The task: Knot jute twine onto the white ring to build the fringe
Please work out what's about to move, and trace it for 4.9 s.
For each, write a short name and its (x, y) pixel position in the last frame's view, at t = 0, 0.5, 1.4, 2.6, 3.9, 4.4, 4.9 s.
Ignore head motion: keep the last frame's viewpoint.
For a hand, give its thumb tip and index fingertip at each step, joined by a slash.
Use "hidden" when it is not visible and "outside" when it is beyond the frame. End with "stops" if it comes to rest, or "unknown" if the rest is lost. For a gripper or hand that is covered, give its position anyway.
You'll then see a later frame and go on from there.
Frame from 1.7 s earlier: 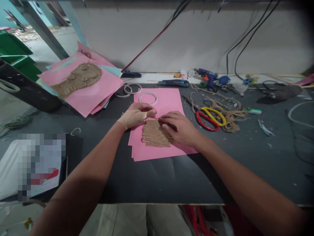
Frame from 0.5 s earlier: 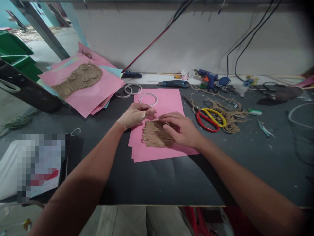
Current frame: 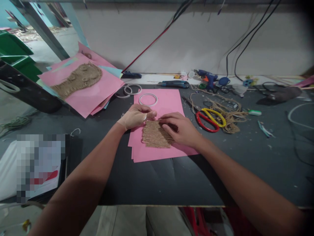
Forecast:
right hand: (164, 126)/(159, 124) (162, 129)/(158, 120) (163, 120)/(161, 120) (172, 120)/(162, 119) (172, 124)/(161, 121) (170, 122)/(162, 120) (161, 126)/(158, 123)

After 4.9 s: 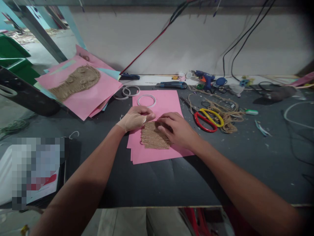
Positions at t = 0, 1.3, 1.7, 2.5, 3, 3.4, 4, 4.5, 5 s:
right hand: (159, 127)/(156, 124) (157, 130)/(155, 124) (157, 129)/(155, 124) (156, 130)/(154, 124) (160, 126)/(158, 117) (160, 126)/(158, 120) (167, 120)/(165, 109) (161, 128)/(154, 117) (178, 113)/(178, 109)

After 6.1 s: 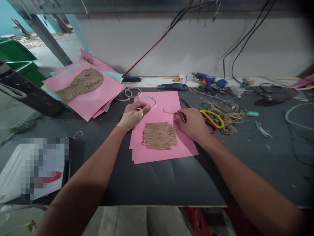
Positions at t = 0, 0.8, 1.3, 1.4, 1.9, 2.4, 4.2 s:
red and yellow scissors: (207, 118) (207, 118) (207, 118) (207, 118) (207, 118) (207, 118) (198, 120)
left hand: (150, 107)/(149, 108) (154, 112)/(153, 112) (164, 130)/(165, 119) (165, 132)/(166, 118) (164, 128)/(164, 114) (157, 118)/(156, 104) (152, 108)/(155, 113)
right hand: (179, 116)/(175, 115) (180, 114)/(178, 115) (176, 115)/(173, 114) (177, 114)/(173, 113) (176, 116)/(175, 115) (188, 110)/(188, 113) (195, 120)/(206, 120)

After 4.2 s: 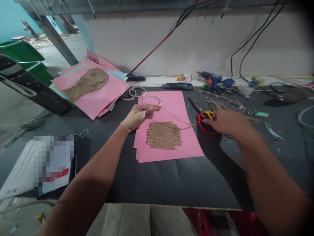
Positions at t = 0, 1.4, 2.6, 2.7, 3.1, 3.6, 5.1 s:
jute twine strand: (171, 115) (168, 113) (165, 118) stops
left hand: (157, 107)/(160, 112) (157, 109)/(161, 117) (157, 118)/(158, 119) (157, 117)/(158, 119) (156, 117)/(156, 122) stops
right hand: (201, 120)/(211, 120) (173, 120)/(173, 122) (177, 119)/(172, 120) stops

